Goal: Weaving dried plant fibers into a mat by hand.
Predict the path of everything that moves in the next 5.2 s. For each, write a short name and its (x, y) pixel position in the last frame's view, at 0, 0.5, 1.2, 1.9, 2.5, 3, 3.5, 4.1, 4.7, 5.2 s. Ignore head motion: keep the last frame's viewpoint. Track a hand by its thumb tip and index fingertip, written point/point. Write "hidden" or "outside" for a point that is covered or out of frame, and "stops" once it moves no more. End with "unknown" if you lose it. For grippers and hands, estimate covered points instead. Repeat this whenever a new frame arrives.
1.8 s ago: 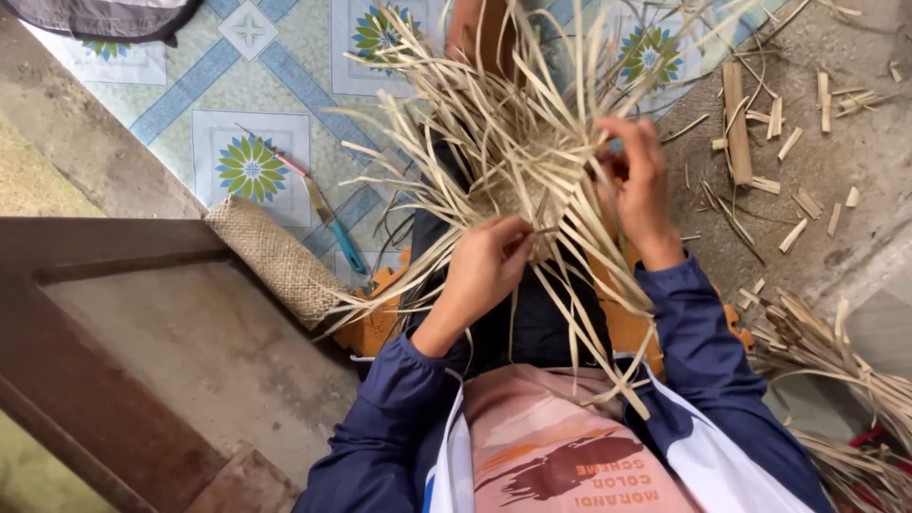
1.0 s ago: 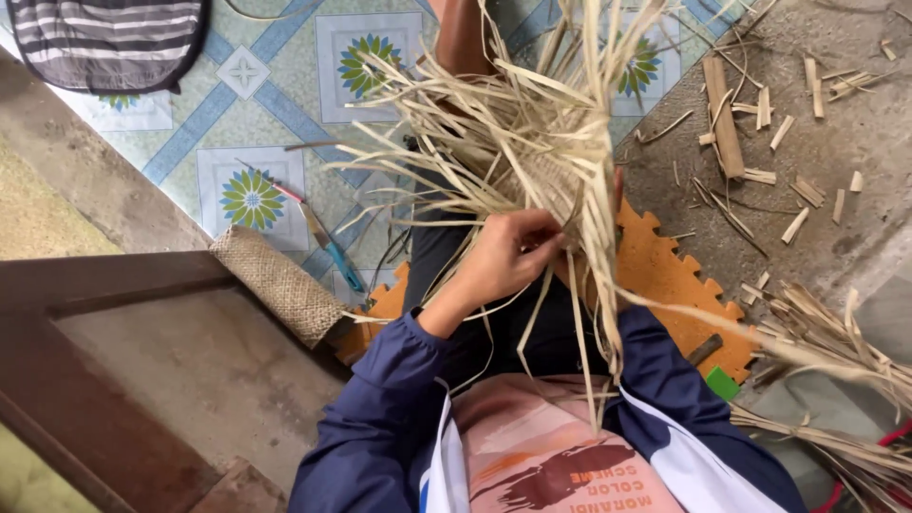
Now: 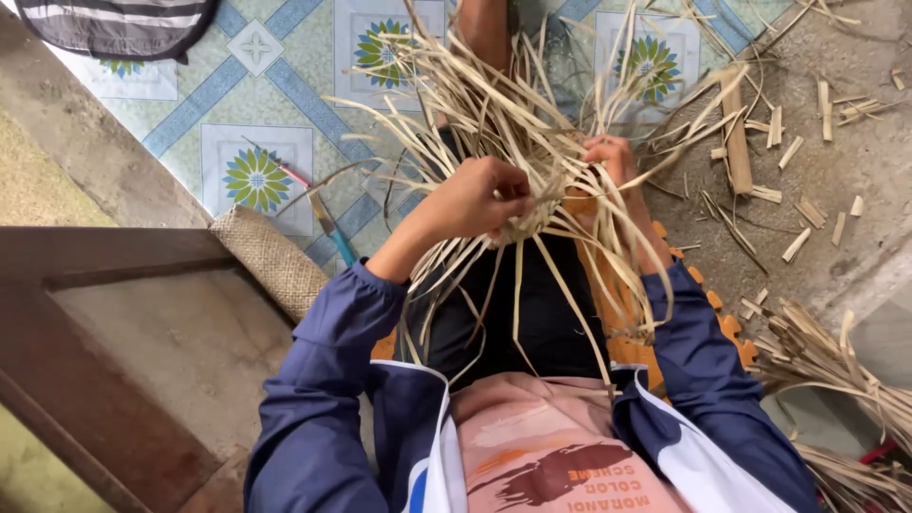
partly woven straw piece with loose strands: (539, 178) (576, 151) (565, 137) (574, 128) (578, 148) (565, 127) (543, 113) stops
left hand: (524, 206)/(523, 215) (586, 178)/(569, 175) (519, 166)/(514, 162) (518, 171)/(517, 165) (528, 191)/(527, 204) (520, 180)/(516, 184) (505, 138)/(505, 138) (509, 179)/(514, 175) (522, 183)/(523, 173) (525, 184)/(533, 174)
right hand: (572, 176)/(585, 156) (604, 172)/(617, 157) (577, 185)/(618, 130) (577, 178)/(639, 113) (594, 174)/(639, 131) (565, 167)/(618, 112) (587, 89)/(591, 79) (541, 164)/(589, 85) (537, 180)/(563, 125) (551, 150)/(556, 123)

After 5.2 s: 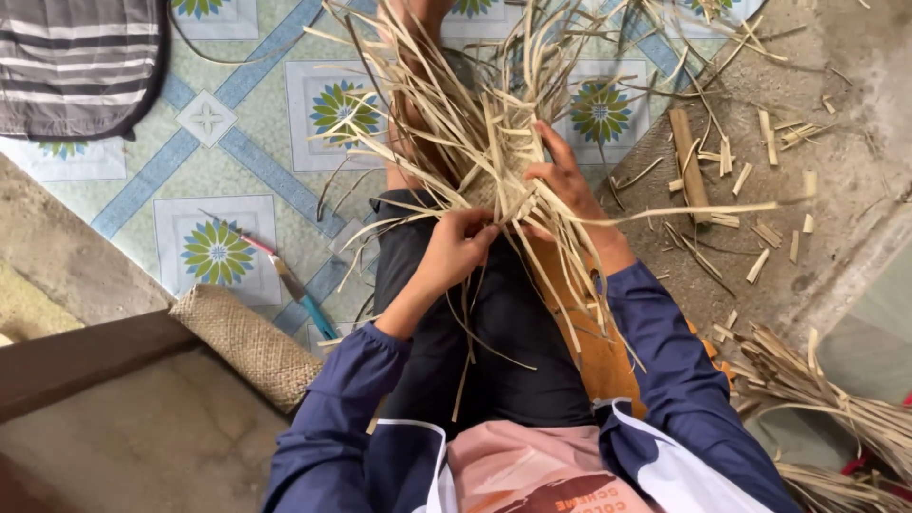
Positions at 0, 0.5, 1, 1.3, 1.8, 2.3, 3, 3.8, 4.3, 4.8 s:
right hand: (512, 197)/(515, 173) (582, 258)/(600, 236) (513, 234)/(508, 229) (509, 224)/(503, 223) (508, 216)/(506, 223) (508, 219)/(507, 225) (511, 214)/(509, 219) (511, 212)/(506, 218) (514, 215)/(510, 218) (518, 206)/(513, 211)

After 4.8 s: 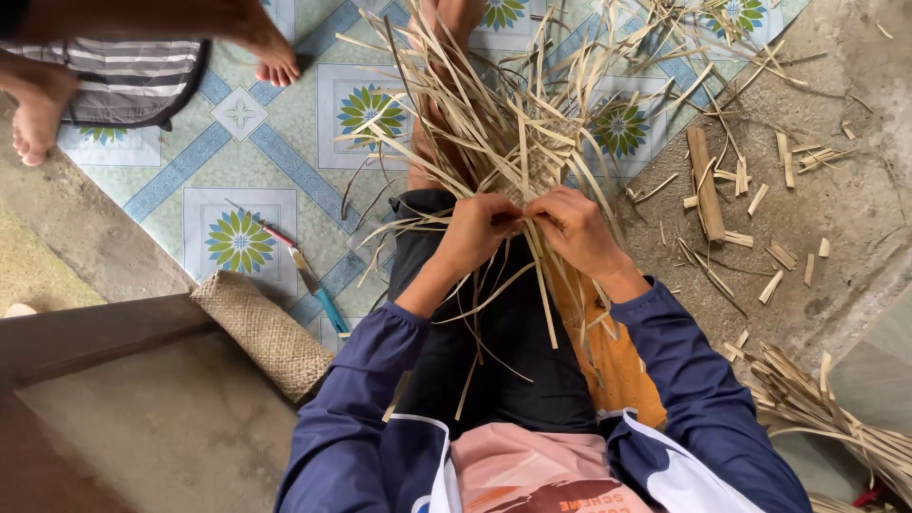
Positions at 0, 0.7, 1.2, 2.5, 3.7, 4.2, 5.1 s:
left hand: (518, 221)/(522, 212) (522, 228)/(522, 226) (520, 230)/(518, 224) (514, 220)/(516, 226) (520, 222)/(516, 230) (525, 235)/(522, 228) (524, 230)/(525, 231)
right hand: (533, 207)/(528, 211) (547, 209)/(550, 208) (528, 201)/(543, 200) (533, 233)/(540, 247) (538, 230)/(531, 226) (530, 225)/(532, 226) (536, 211)/(556, 202)

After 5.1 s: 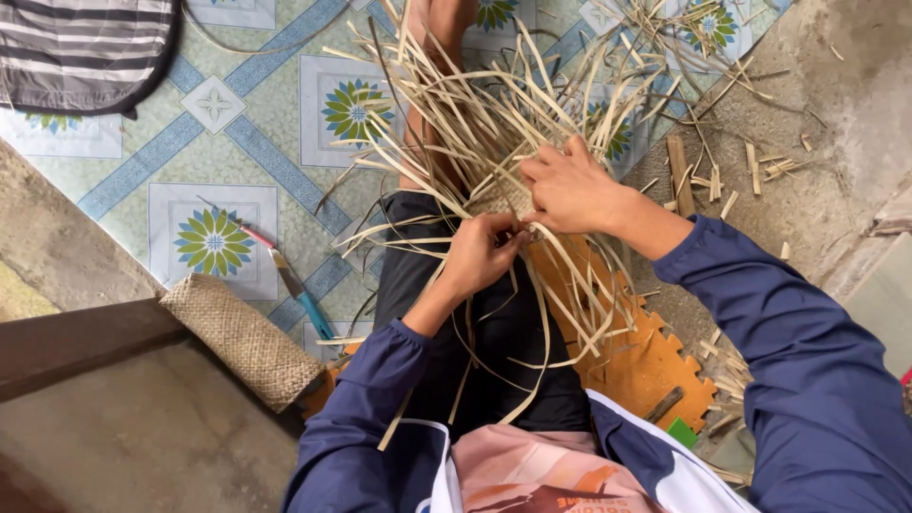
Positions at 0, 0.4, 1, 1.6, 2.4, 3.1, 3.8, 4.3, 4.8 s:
partly woven straw piece with loose strands: (516, 182) (517, 183) (534, 185) (538, 192) (528, 193) (528, 195) (541, 199) (545, 206) (533, 204)
left hand: (521, 238)/(521, 238) (523, 236)/(519, 239) (519, 228)/(518, 243) (521, 235)/(508, 249) (523, 251)/(523, 249) (526, 247)/(509, 256) (522, 235)/(515, 245) (523, 248)/(516, 254) (523, 270)/(519, 264)
right hand: (529, 216)/(549, 208) (521, 213)/(528, 214) (539, 260)/(531, 258) (537, 249)/(534, 245) (529, 227)/(530, 218) (531, 232)/(536, 225) (531, 266)/(528, 264) (539, 261)/(535, 261) (520, 230)/(522, 232)

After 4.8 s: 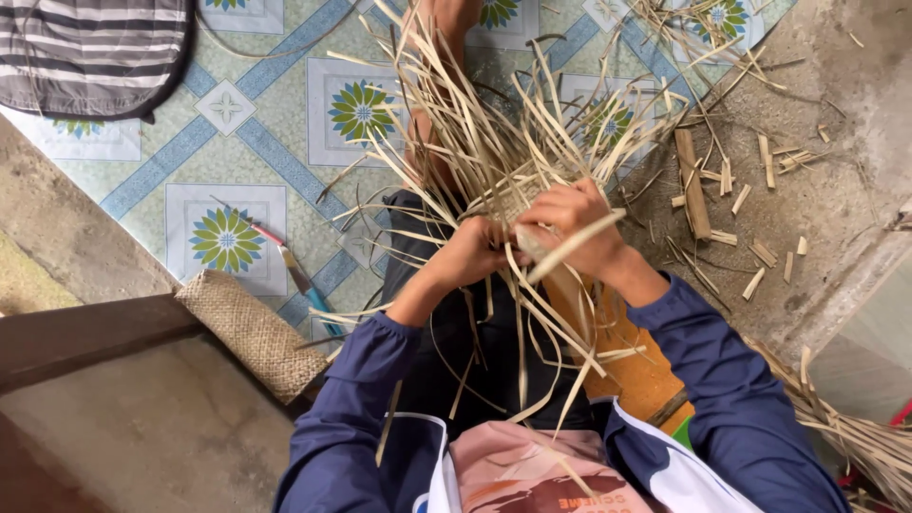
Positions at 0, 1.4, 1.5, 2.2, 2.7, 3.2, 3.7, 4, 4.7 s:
partly woven straw piece with loose strands: (533, 197) (548, 209) (548, 209) (532, 222) (537, 224) (528, 233) (530, 249) stops
left hand: (523, 262)/(519, 256) (521, 259)/(496, 257) (520, 258)/(492, 259) (540, 261)/(505, 273) (529, 261)/(490, 261) (519, 272)/(497, 269) (518, 310)/(508, 299) (527, 301)/(515, 298) (526, 308)/(516, 302)
right hand: (520, 222)/(522, 224) (549, 260)/(542, 260) (542, 263)/(541, 266) (537, 242)/(538, 201) (535, 282)/(532, 275) (524, 321)/(519, 313) (543, 312)/(543, 311) (536, 304)/(538, 307) (539, 289)/(543, 290)

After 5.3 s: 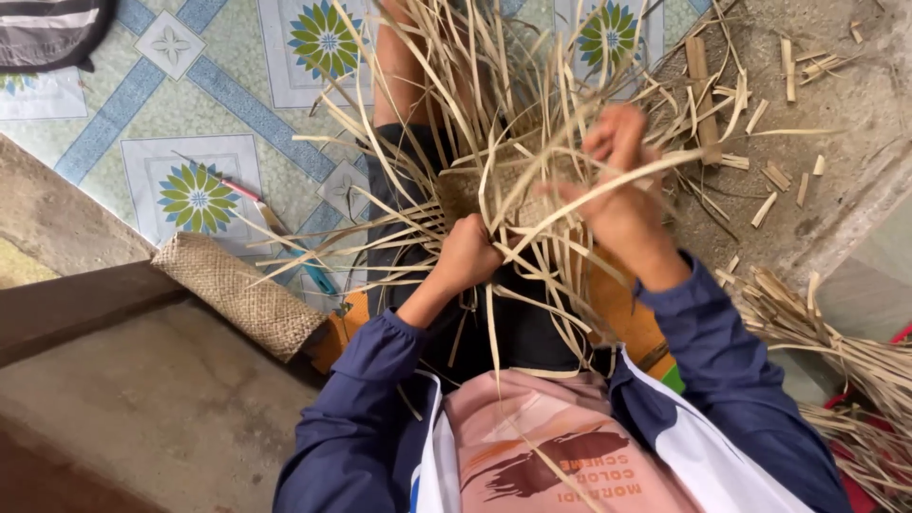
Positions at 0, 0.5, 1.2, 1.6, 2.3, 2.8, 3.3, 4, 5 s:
partly woven straw piece with loose strands: (516, 197) (522, 199) (515, 205) (516, 210) (505, 200) (495, 201) (489, 201) (489, 211) (482, 217)
left hand: (525, 250)/(513, 244) (520, 224)/(513, 233) (461, 152)/(457, 178) (483, 176)/(450, 189) (549, 248)/(545, 240) (519, 238)/(522, 234) (486, 254)/(495, 272) (472, 231)/(460, 236) (470, 275)/(460, 265)
right hand: (558, 221)/(566, 189) (472, 302)/(498, 258) (540, 371)/(534, 363) (624, 408)/(572, 402) (567, 177)/(571, 165) (533, 237)/(520, 189) (519, 246)/(516, 203) (514, 249)/(513, 205) (500, 266)/(504, 207)

